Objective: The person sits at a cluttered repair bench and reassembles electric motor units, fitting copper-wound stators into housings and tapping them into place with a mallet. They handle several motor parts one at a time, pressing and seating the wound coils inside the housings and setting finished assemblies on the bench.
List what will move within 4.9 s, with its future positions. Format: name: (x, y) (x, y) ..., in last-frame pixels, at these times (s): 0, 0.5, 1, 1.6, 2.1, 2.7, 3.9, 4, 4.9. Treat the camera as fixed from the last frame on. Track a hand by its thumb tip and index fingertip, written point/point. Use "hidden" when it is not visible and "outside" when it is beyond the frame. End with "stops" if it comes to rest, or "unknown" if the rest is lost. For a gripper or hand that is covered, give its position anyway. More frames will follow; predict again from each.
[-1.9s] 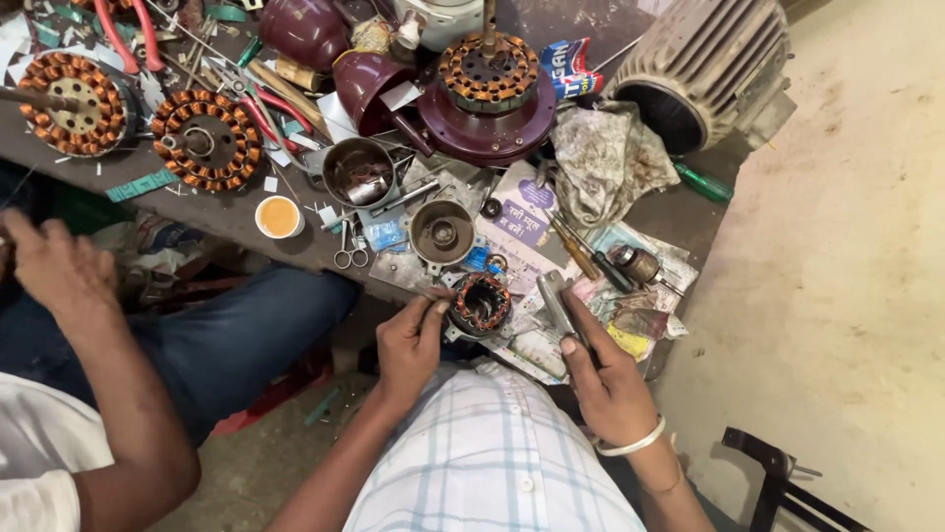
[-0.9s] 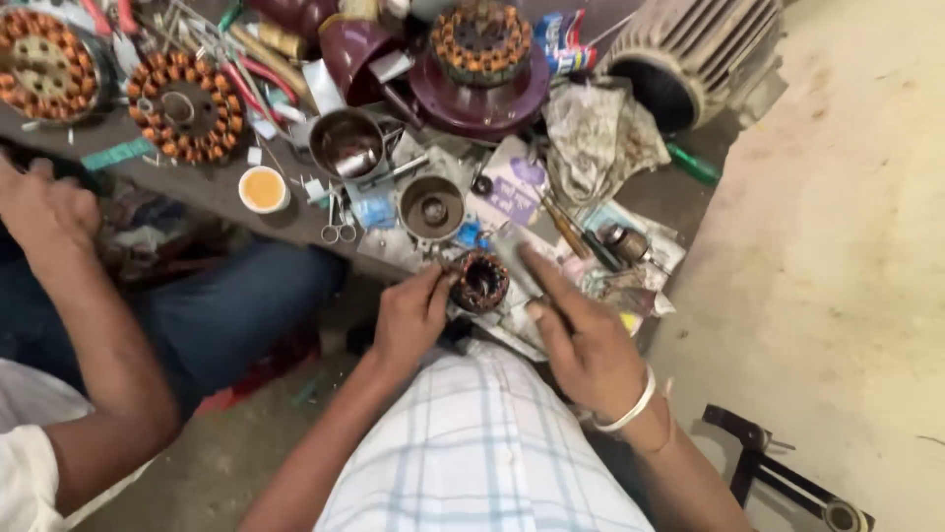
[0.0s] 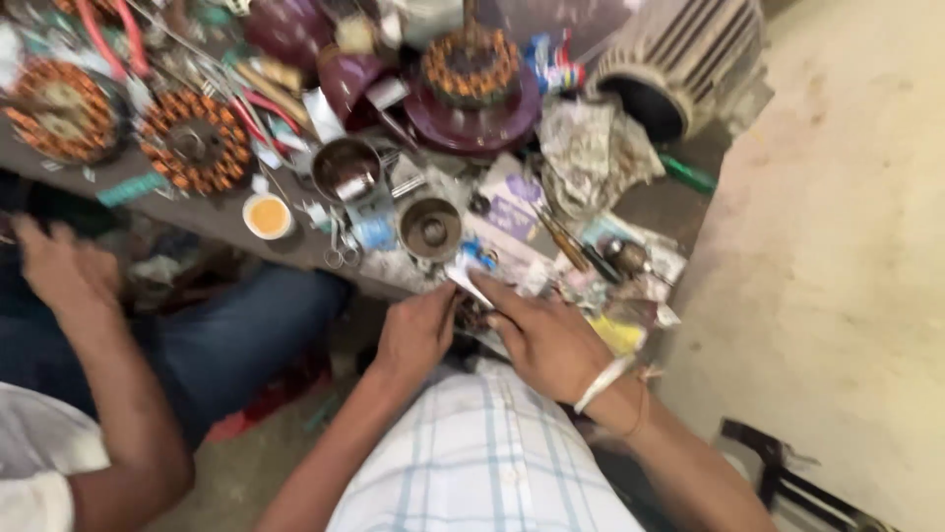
blue motor housing with copper stator and wires: (472, 309) (472, 309) (472, 309) (472, 309) (472, 309) (472, 309) (455, 296) (456, 293) (484, 319)
flat steel striking tool: (475, 284) (576, 312) (573, 348) (571, 351) (591, 341) (582, 337) (679, 320) (750, 378) (550, 304)
thin steel rod: (464, 305) (476, 317) (486, 319) (481, 315) (476, 311) (532, 217) (508, 215) stops
left hand: (455, 302)/(454, 286) (478, 336)/(476, 318) (482, 330)/(482, 318) (480, 333)/(482, 316) (473, 326)/(478, 310) (511, 249)/(513, 196) (411, 256)/(473, 252) (413, 253)/(477, 256) (440, 272)/(487, 282)
right hand: (501, 313)/(497, 253) (580, 345)/(580, 291) (579, 392)/(586, 327) (579, 409)/(581, 356) (594, 381)/(605, 320) (560, 361)/(564, 356) (660, 371)/(680, 307) (681, 402)/(660, 344) (572, 355)/(581, 293)

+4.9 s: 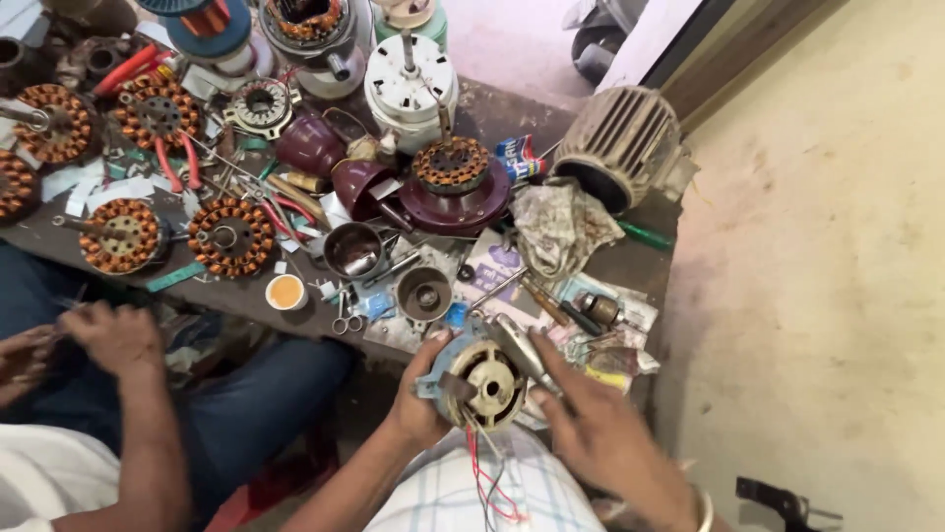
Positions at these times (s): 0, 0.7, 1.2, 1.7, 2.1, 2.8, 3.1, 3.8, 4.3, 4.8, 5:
blue motor housing with copper stator and wires: (478, 381) (458, 367) (453, 344) (441, 337) (449, 350) (446, 343) (478, 338) (501, 351) (513, 363) (502, 350) (469, 332)
flat steel striking tool: (523, 352) (699, 430) (520, 398) (610, 413) (661, 399) (679, 390) (579, 336) (525, 408) (540, 409) (586, 338) (602, 358)
left hand: (437, 338)/(479, 346) (414, 333)/(462, 325) (407, 325)/(453, 313) (401, 319)/(441, 302) (402, 318)/(451, 311) (401, 316)/(449, 310) (434, 325)/(473, 310) (447, 337)/(469, 351) (519, 429)/(469, 335) (511, 395)/(468, 315) (425, 330)/(466, 302)
right hand: (546, 396)/(546, 340) (568, 426)/(579, 373) (528, 442)/(533, 383) (598, 453)/(604, 422) (609, 423)/(622, 383) (622, 413)/(627, 398) (571, 375)/(580, 336) (533, 357)/(518, 350) (569, 351)/(529, 341) (537, 371)/(531, 353) (551, 376)/(556, 379)

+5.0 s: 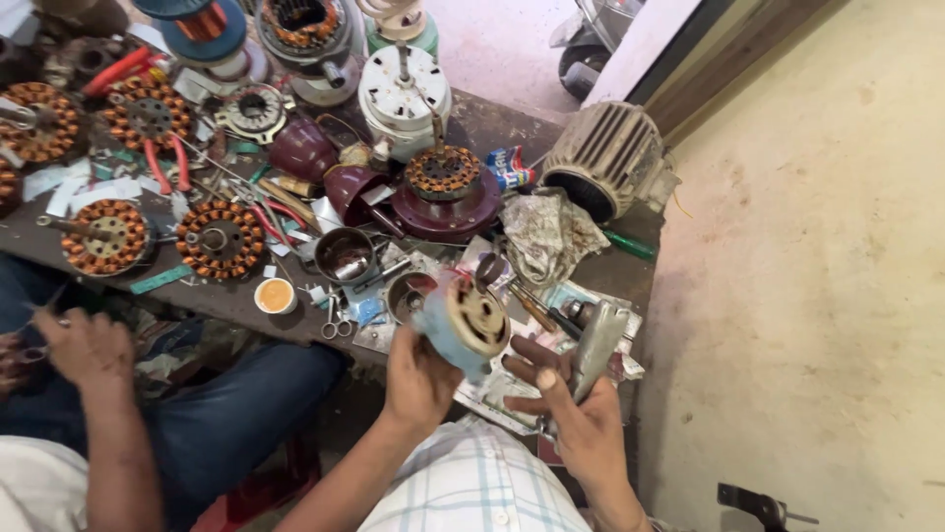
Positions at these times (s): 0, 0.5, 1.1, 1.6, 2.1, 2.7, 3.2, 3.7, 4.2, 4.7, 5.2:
blue motor housing with copper stator and wires: (465, 324) (450, 338) (466, 358) (472, 367) (447, 340) (469, 363) (471, 379) (446, 343) (457, 366) (442, 333) (465, 370)
flat steel striking tool: (595, 352) (596, 380) (597, 430) (498, 378) (587, 430) (530, 394) (495, 397) (595, 411) (544, 382) (637, 451) (500, 391)
left hand: (422, 318)/(462, 294) (396, 303)/(446, 295) (419, 316)/(460, 308) (432, 326)/(481, 326) (405, 304)/(450, 298) (418, 325)/(465, 319) (433, 340)/(483, 339) (394, 309)/(449, 302) (409, 323)/(464, 326) (391, 317)/(440, 298) (436, 328)/(476, 321)
right hand: (546, 368)/(549, 372) (574, 417)/(581, 370) (591, 446)/(610, 378) (514, 422)/(514, 360) (551, 439)/(571, 394) (538, 438)/(543, 393) (518, 443)/(512, 386) (564, 432)/(580, 392) (553, 420)/(561, 368) (582, 460)/(600, 421) (518, 436)/(513, 376)

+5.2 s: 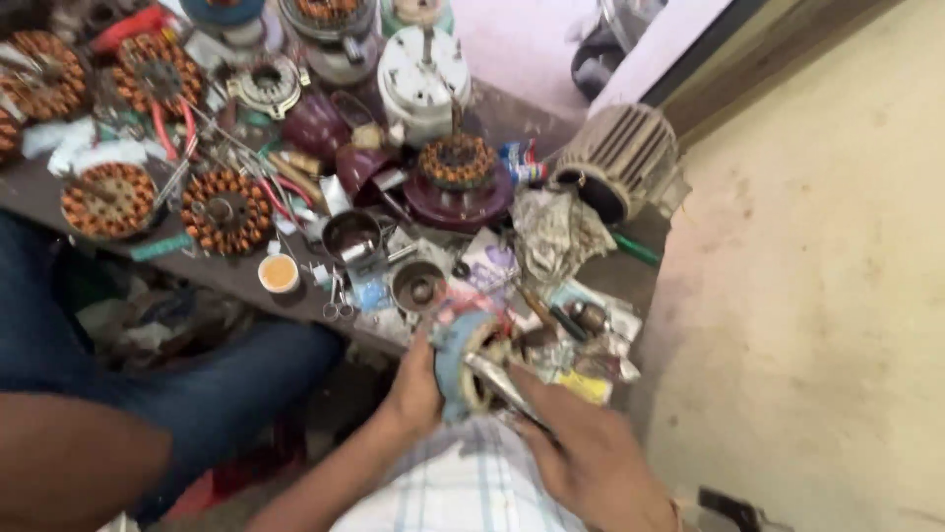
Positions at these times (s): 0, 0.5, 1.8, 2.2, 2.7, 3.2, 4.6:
blue motor housing with copper stator and wires: (468, 365) (459, 340) (463, 349) (460, 356) (454, 345) (465, 336) (500, 325)
flat steel striking tool: (503, 387) (608, 449) hidden (698, 474) (564, 436) (571, 362) (541, 330)
left hand: (441, 322)/(481, 317) (415, 310)/(458, 301) (417, 310)/(462, 306) (415, 310)/(473, 316) (400, 307)/(453, 300) (423, 323)/(474, 318) (453, 329)/(461, 316)
right hand: (519, 432)/(517, 373) (588, 467)/(592, 434) (636, 516)/(614, 513) (576, 465)/(579, 439) (559, 453)/(575, 403) (529, 398)/(559, 355) (541, 344)/(524, 349)

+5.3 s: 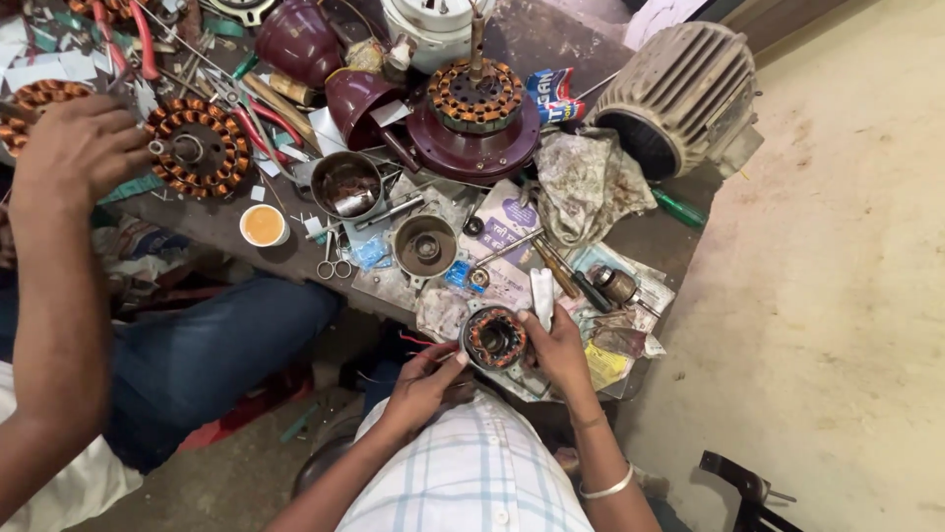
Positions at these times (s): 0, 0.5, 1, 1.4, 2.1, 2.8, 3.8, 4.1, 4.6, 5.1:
flat steel striking tool: (542, 300) (559, 308) (554, 296) hidden hidden hidden hidden hidden (563, 309) (563, 309)
empty blue-grey motor end cover: (424, 245) (424, 245) (424, 245) (424, 245) (424, 241) (447, 252) (444, 275) (429, 257) (415, 253) (429, 258)
left hand: (460, 359)/(462, 351) (454, 353)/(440, 336) (475, 352)/(444, 300) (488, 365)/(463, 305) (490, 367)/(462, 303) (441, 303)/(409, 250) (438, 313)/(419, 265) (413, 275)/(409, 255) (395, 272)/(418, 269) (406, 275)/(363, 241)
right hand: (521, 313)/(527, 313) (555, 322)/(572, 303) (555, 306)/(566, 287) (514, 247)/(509, 225) (448, 228)/(454, 215) (479, 258)/(477, 235) (474, 267)/(484, 271) (505, 279)/(515, 270) (553, 341)/(552, 335) (547, 346)/(550, 340)

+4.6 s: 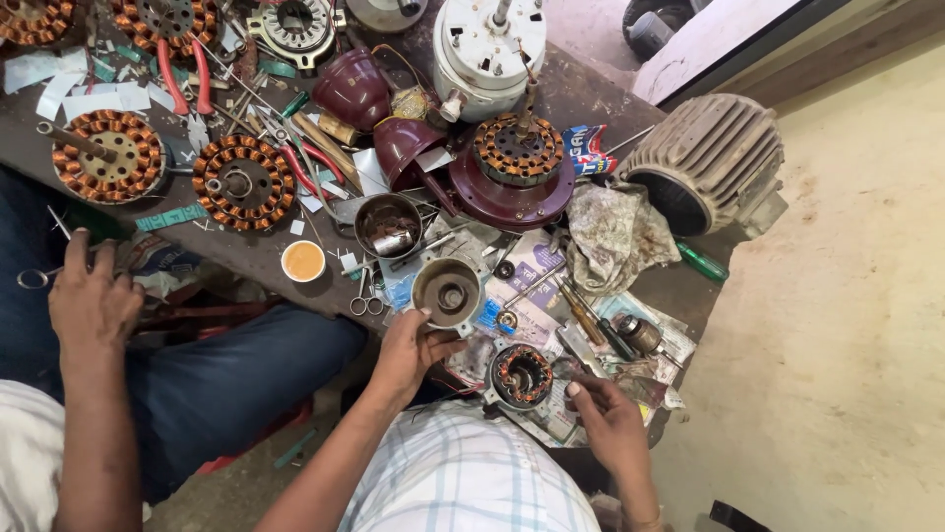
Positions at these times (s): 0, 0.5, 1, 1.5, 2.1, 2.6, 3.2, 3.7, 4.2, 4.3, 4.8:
flat steel striking tool: (579, 352) (579, 352) (579, 352) (585, 365) (597, 383) (593, 385) (643, 407) (637, 408) (620, 422) (612, 420) (601, 416)
thin steel rod: (533, 287) (533, 287) (559, 269) (559, 358) (591, 369) hidden hidden (553, 347) (545, 407) stops
left hand: (424, 310)/(445, 307) (437, 314)/(397, 278) (530, 285)/(533, 284) (547, 377)/(552, 364) (569, 374)/(573, 362) (570, 388)/(578, 376) (569, 381)/(580, 366) (523, 348)/(530, 340) (526, 416)/(534, 399) stops
right hand: (574, 390)/(572, 382) (569, 395)/(570, 389) (576, 404)/(582, 389) (610, 405)/(630, 390) (618, 409)/(622, 397) (648, 448)/(658, 392) (670, 445)/(699, 406) (655, 444)/(677, 393) (625, 454)/(641, 403) (618, 451)/(634, 400) (611, 455)/(630, 407)

